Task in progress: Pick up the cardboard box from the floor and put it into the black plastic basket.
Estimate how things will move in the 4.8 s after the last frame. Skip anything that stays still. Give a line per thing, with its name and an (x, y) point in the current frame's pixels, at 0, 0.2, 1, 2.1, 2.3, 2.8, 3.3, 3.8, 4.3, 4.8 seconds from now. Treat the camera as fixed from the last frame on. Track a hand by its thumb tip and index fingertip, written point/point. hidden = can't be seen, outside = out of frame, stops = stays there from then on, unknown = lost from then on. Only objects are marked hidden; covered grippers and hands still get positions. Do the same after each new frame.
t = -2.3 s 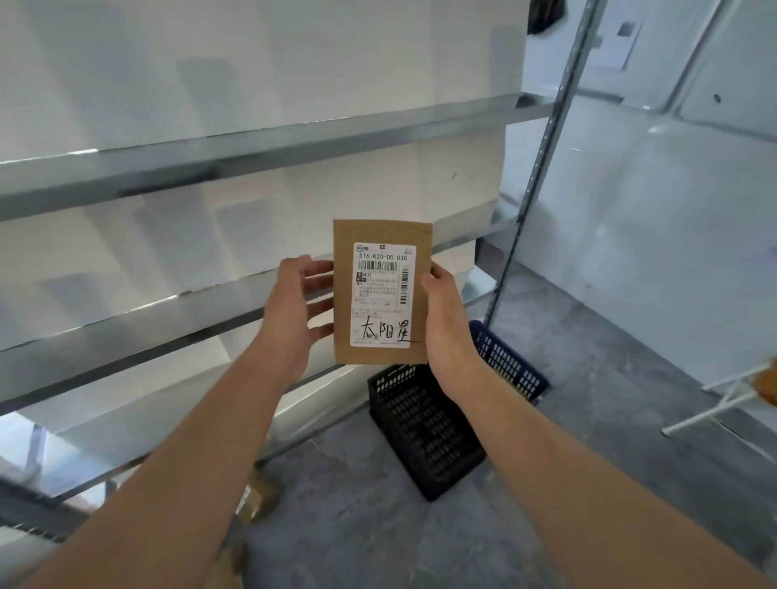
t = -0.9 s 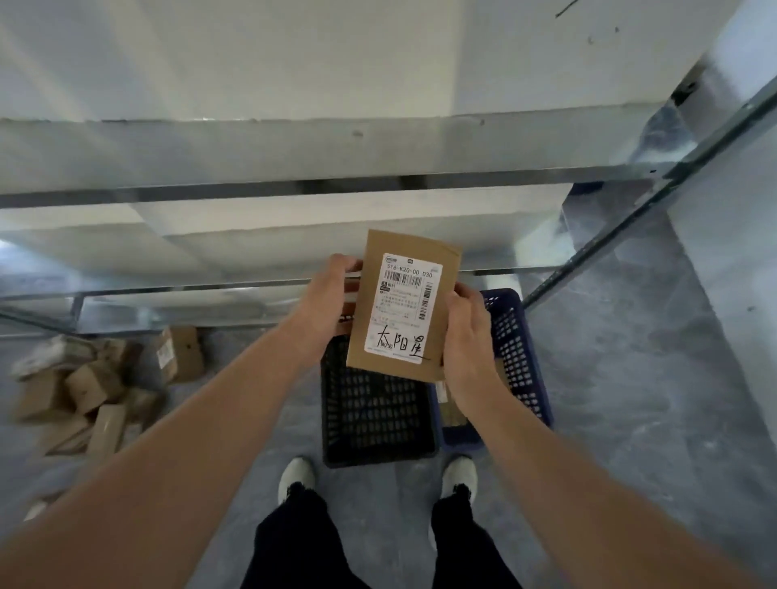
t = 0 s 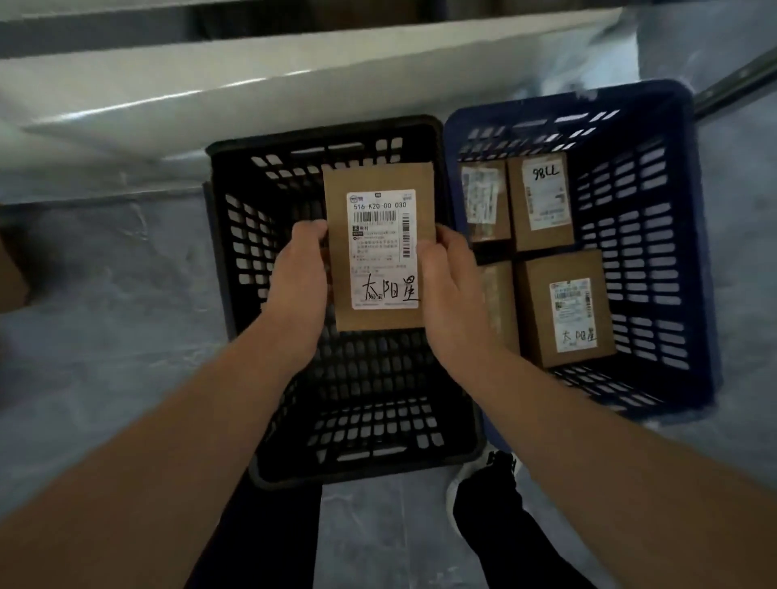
cardboard box with handwritten Chinese label: (380, 247) (376, 242) (388, 232) (380, 237) stops
left hand: (323, 224)/(363, 237) (326, 226)/(365, 236) (340, 220)/(363, 220) unknown
right hand: (423, 247)/(416, 238) (396, 235)/(423, 218) (373, 235)/(408, 212) unknown

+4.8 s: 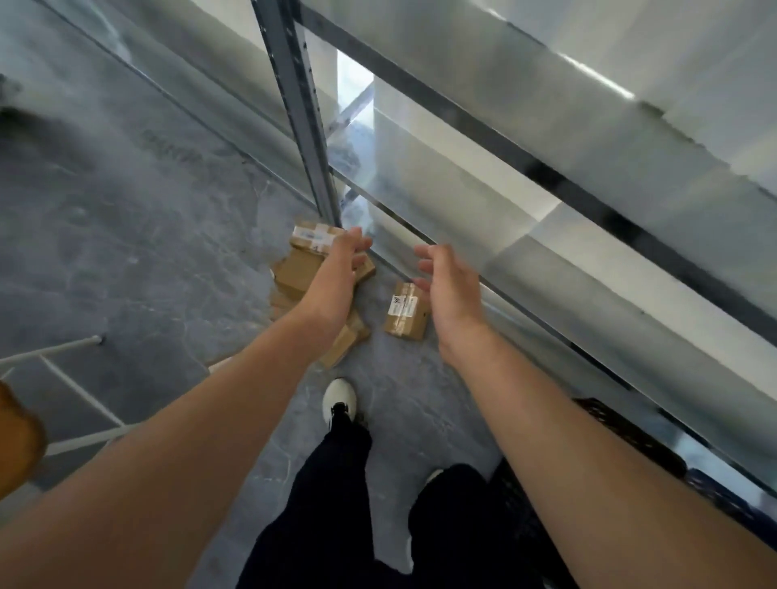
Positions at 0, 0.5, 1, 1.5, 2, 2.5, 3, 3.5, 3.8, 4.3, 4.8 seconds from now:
taped cardboard box marked 7786: (407, 311) (407, 311) (407, 311) (407, 309) (402, 306) (420, 324) (623, 509) hidden hidden hidden outside
left hand: (357, 225)/(381, 240) (371, 265)/(381, 272) (382, 291)/(389, 300) (384, 290)/(394, 300) (375, 284)/(390, 293) (381, 305)/(403, 314) (606, 552)/(635, 538) unknown
right hand: (425, 246)/(408, 254) (396, 281)/(389, 293) (405, 307)/(396, 306) (408, 307)/(407, 303) (410, 303)/(406, 305) (441, 335)/(428, 331) outside/(715, 580) unknown

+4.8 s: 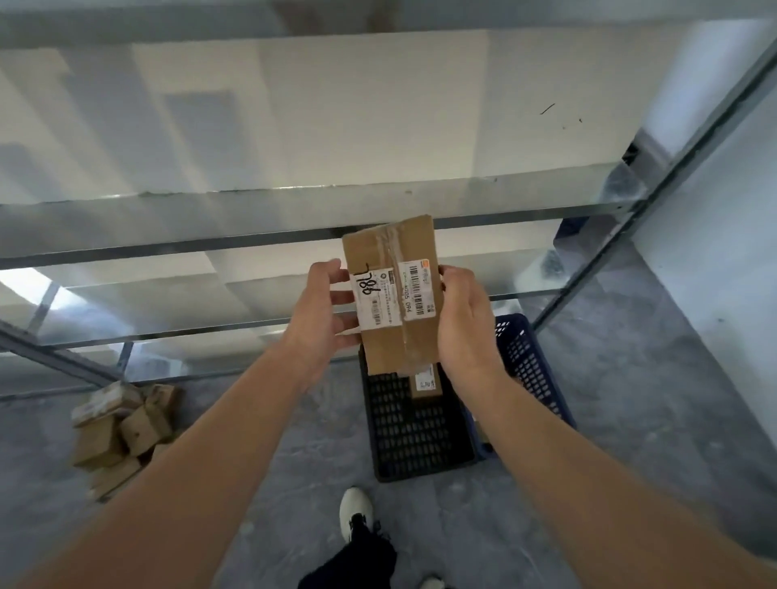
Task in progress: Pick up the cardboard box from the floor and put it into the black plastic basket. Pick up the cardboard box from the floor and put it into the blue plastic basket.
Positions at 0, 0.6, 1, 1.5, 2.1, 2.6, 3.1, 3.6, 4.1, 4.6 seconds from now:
taped cardboard box marked 7786: (395, 296) (418, 309) (411, 330) (393, 364) (391, 377) (390, 381) (389, 375) (389, 382) stops
left hand: (335, 262)/(362, 280) (397, 284)/(412, 297) (391, 310)/(403, 318) (371, 349)/(385, 353) (379, 362)/(392, 366) (382, 361)/(392, 370) (384, 359)/(394, 365) (373, 322)/(389, 326) (298, 215)/(327, 218) unknown
right hand: (453, 265)/(421, 278) (462, 281)/(447, 296) (441, 305)/(429, 316) (411, 347)/(403, 358) (400, 363)/(394, 370) (400, 368)/(394, 374) (395, 357)/(388, 371) (398, 311)/(386, 324) (363, 209)/(341, 237) unknown

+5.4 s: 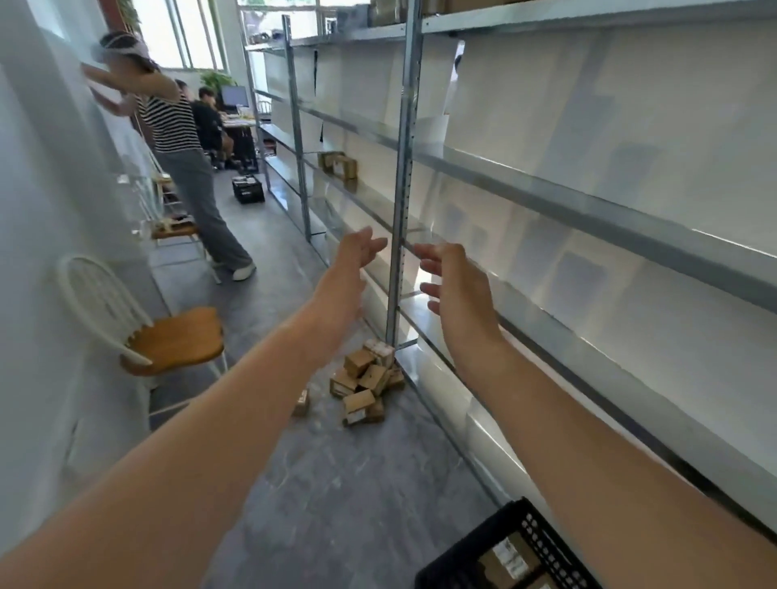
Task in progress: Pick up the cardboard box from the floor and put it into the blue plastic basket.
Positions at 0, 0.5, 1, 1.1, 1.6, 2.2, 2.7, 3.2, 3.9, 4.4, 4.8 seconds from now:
cardboard box marked 3644: (358, 406) (358, 406) (358, 406) (358, 406) (358, 406) (358, 406) (358, 406) (358, 401) (355, 338) (353, 280) (364, 233)
left hand: (362, 228)/(387, 235) (273, 245)/(299, 257) (324, 252)/(337, 263) (325, 251)/(336, 262) (326, 261)/(335, 269) (340, 320)/(347, 329) (347, 371)/(351, 381) (348, 380)/(352, 390) (343, 322)/(346, 329) (340, 265)/(347, 272) (349, 221)/(352, 229)
right hand: (440, 242)/(407, 243) (328, 250)/(310, 256) (358, 248)/(349, 255) (358, 245)/(349, 252) (347, 247)/(341, 260) (363, 319)/(357, 325) (369, 374)/(364, 383) (368, 381)/(364, 391) (370, 317)/(361, 321) (374, 269)/(363, 268) (377, 221)/(360, 219)

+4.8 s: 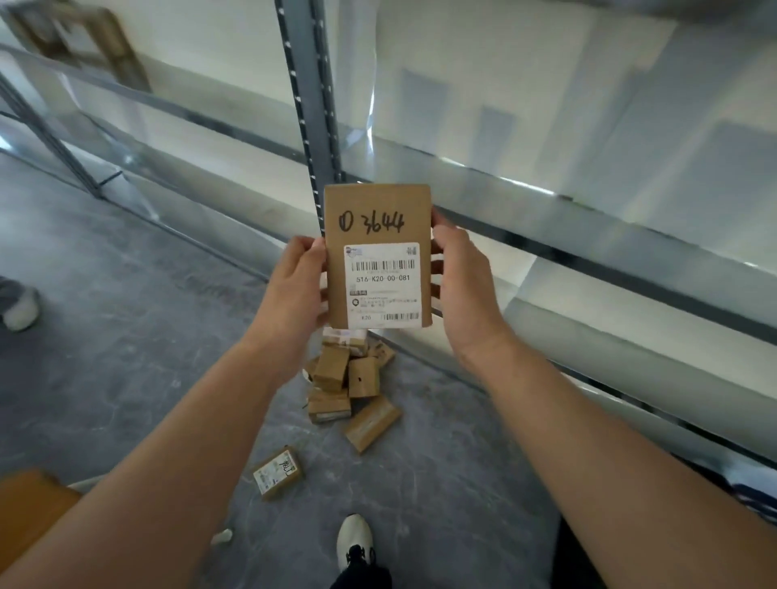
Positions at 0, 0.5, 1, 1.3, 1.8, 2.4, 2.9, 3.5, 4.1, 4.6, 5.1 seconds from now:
cardboard box marked 3644: (378, 256) (732, 122) outside outside outside outside outside outside (768, 542) (741, 532) (739, 532)
left hand: (319, 242)/(339, 258) (629, 36)/(670, 77) outside outside unknown
right hand: (437, 222)/(393, 243) outside unknown

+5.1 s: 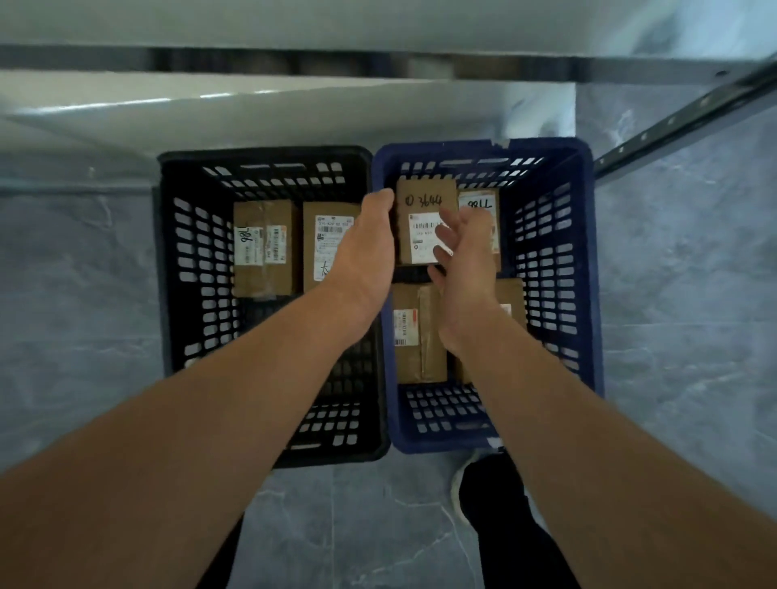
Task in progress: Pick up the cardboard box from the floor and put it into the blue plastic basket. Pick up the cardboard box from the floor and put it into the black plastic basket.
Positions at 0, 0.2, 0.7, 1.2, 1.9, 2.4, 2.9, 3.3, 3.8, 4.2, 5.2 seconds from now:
left hand: (388, 199)/(416, 222) (344, 145)/(368, 191) unknown
right hand: (453, 212)/(438, 210) (432, 178)/(408, 176) unknown

